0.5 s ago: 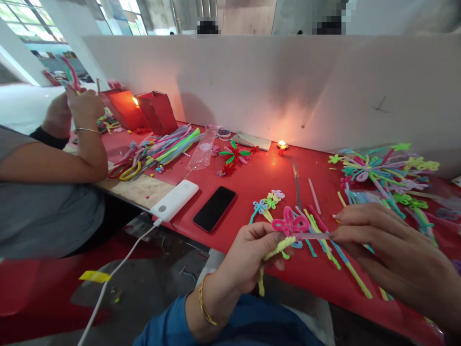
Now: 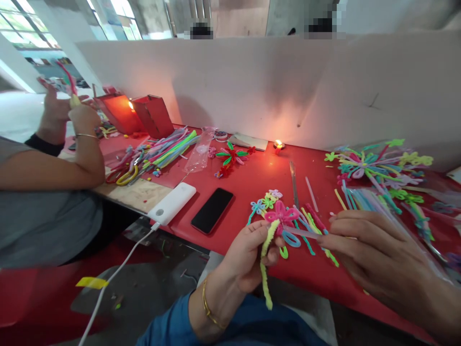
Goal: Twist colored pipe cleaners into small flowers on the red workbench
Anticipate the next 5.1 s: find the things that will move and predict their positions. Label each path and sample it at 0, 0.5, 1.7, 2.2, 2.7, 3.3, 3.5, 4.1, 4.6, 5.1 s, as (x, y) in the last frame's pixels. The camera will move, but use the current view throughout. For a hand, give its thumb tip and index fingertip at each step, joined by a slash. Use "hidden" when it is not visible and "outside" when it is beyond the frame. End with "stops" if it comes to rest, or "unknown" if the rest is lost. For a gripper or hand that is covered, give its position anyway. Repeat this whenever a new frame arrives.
pink pipe-cleaner flower with yellow stem: (281, 216) (281, 214) (297, 233) (292, 215) (287, 220) (288, 226) (286, 227) (288, 229) (294, 225) (286, 230)
left hand: (276, 225)/(275, 236) (275, 222)/(274, 233) (290, 232)/(286, 240) (280, 225)/(279, 236) (286, 224)/(278, 233) (289, 228)/(282, 225) (290, 229)/(283, 227) (290, 231)/(286, 232) (286, 228)/(287, 231) (289, 234)/(286, 241)
right hand: (343, 243)/(320, 248) (331, 236)/(320, 237) (300, 227)/(299, 235) (298, 215)/(295, 218) (296, 220)/(290, 221) (295, 227)/(290, 232) (294, 229)/(288, 234) (291, 232)/(286, 235) (295, 226)/(292, 229) (291, 231)/(289, 234)

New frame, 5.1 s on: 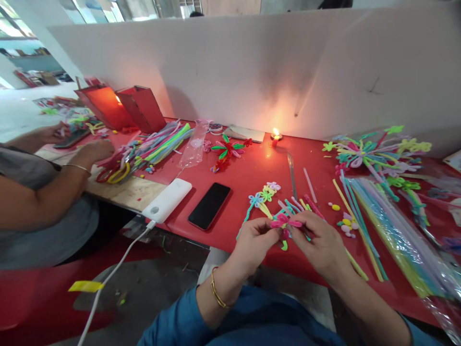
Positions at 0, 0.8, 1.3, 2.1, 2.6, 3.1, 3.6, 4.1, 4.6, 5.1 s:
pink pipe-cleaner flower with yellow stem: (285, 224) (289, 226) (285, 232) (257, 222) (252, 200) stops
translucent glue stick: hidden hidden hidden (315, 217) (331, 224) (336, 227) (366, 221) hidden hidden hidden
left hand: (288, 228)/(286, 236) (286, 235)/(287, 242) (285, 234)/(286, 242) (245, 224)/(252, 218) (248, 208)/(243, 197) (248, 203)/(247, 198) (244, 213)/(243, 205) (266, 232)/(268, 228) (272, 238)/(275, 236) (283, 252)/(288, 252)
right hand: (290, 225)/(288, 227) (291, 229)/(291, 230) (286, 234)/(285, 237) (319, 231)/(313, 226) (338, 239)/(329, 234) (345, 243)/(336, 238) (357, 226)/(361, 224) (323, 226)/(325, 234) (328, 224)/(330, 231) (316, 227)/(318, 230)

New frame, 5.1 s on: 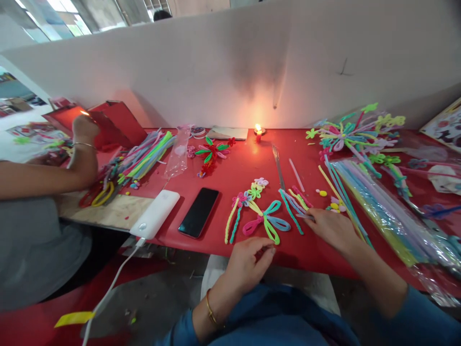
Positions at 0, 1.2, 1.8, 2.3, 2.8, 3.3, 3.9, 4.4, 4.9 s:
translucent glue stick: hidden (304, 254) (292, 263) (318, 247) (319, 242) (326, 233) (337, 228) (322, 248) (336, 259)
light blue twisted pipe cleaner: (297, 207) (279, 254) (270, 254) (285, 255) (287, 251) (291, 247) (292, 245) (281, 261) (280, 268)
left hand: (272, 249)/(278, 248) (264, 219)/(273, 221) (268, 224)/(276, 232) (290, 247)/(295, 257) (294, 248)/(293, 267) (292, 250)/(287, 272) (286, 257)/(291, 262) (294, 240)/(293, 254) (298, 245)/(300, 262)
right hand: (306, 217)/(309, 220) (287, 259)/(294, 266) (287, 265)/(282, 270) (292, 246)/(286, 249) (292, 240)/(290, 252) (301, 230)/(299, 234) (310, 224)/(307, 230) (291, 243)/(283, 243) (301, 240)/(296, 236)

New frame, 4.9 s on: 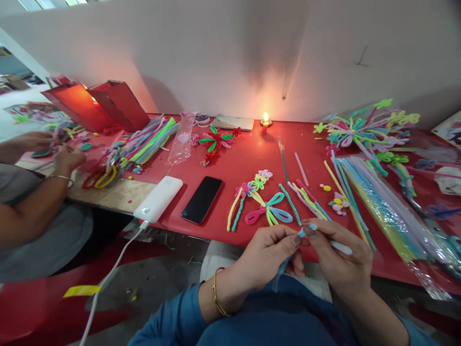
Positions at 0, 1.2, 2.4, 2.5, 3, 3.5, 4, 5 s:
translucent glue stick: (340, 247) (327, 240) (327, 232) (328, 232) (326, 231) (318, 232) (341, 224) (357, 210)
light blue twisted pipe cleaner: (292, 248) (283, 253) (291, 236) (293, 233) (293, 235) (292, 232) (300, 232) (304, 226)
left hand: (303, 232)/(303, 249) (296, 231)/(296, 245) (296, 232)/(296, 244) (295, 231)/(294, 244) (296, 235)/(292, 247) (293, 232)/(289, 244) (296, 237)/(290, 250) (290, 241)/(285, 253)
right hand: (305, 228)/(301, 225) (296, 227)/(292, 223) (299, 222)/(293, 227) (298, 224)/(290, 222) (298, 225)/(293, 230) (293, 225)/(290, 231) (314, 214)/(310, 219) (329, 202)/(331, 210)

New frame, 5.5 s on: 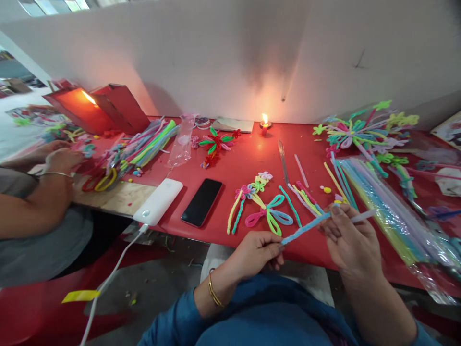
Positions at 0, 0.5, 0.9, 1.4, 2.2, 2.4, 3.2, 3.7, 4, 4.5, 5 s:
translucent glue stick: (361, 217) (358, 214) (350, 211) (303, 226) (301, 207) (298, 199) (287, 172) (282, 202) (286, 209) (286, 210) (292, 208)
light blue twisted pipe cleaner: (304, 229) (302, 230) (302, 231) (271, 245) (269, 233) (265, 229) (249, 220) (256, 218) (256, 218) (257, 219) (247, 245)
lime green pipe-cleaner flower: (259, 183) (259, 183) (259, 183) (259, 183) (259, 183) (259, 183) (267, 180) (256, 208) (256, 208) (259, 211) (261, 213)
left hand: (287, 247)/(286, 256) (285, 249)/(285, 255) (285, 254)/(284, 263) (284, 225)/(282, 237) (276, 225)/(274, 233) (270, 224)/(268, 233) (251, 212)/(255, 224) (257, 212)/(260, 218) (258, 212)/(260, 217) (260, 213)/(260, 221) (257, 214)/(258, 223)
right hand: (331, 206)/(333, 212) (330, 205)/(329, 210) (323, 203)/(322, 208) (279, 225)/(279, 234) (282, 206)/(280, 208) (269, 191)/(266, 189) (269, 177)/(269, 183) (261, 205)/(264, 209) (263, 211)/(261, 211) (264, 212)/(265, 218) (269, 209)/(265, 211)

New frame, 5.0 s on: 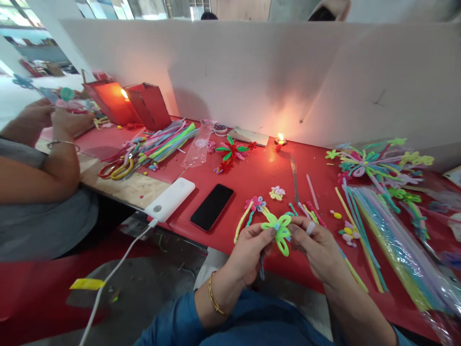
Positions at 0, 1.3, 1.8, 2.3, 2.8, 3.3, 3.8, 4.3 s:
translucent glue stick: (310, 228) (302, 231) (335, 270) (323, 285) (331, 233) (328, 225) (313, 232) (319, 228)
light blue twisted pipe cleaner: (262, 258) (259, 265) (268, 246) (261, 273) (280, 247) (271, 232) (275, 234) (281, 241)
lime green pipe-cleaner flower: (279, 227) (276, 227) (290, 238) (291, 243) (295, 244) (293, 220) (283, 231) (288, 225)
left hand: (276, 227)/(274, 237) (277, 230)/(274, 238) (283, 247)/(277, 225) (286, 249)/(282, 251) (290, 250)/(286, 253) (280, 233)/(277, 233) (283, 235)/(277, 239) (288, 239)/(278, 229)
right hand: (287, 224)/(280, 225) (282, 230)/(282, 238) (304, 242)/(297, 239) (310, 251)/(295, 251) (307, 227)/(295, 230) (301, 218)/(301, 220) (295, 226)/(287, 228) (295, 222)/(296, 228)

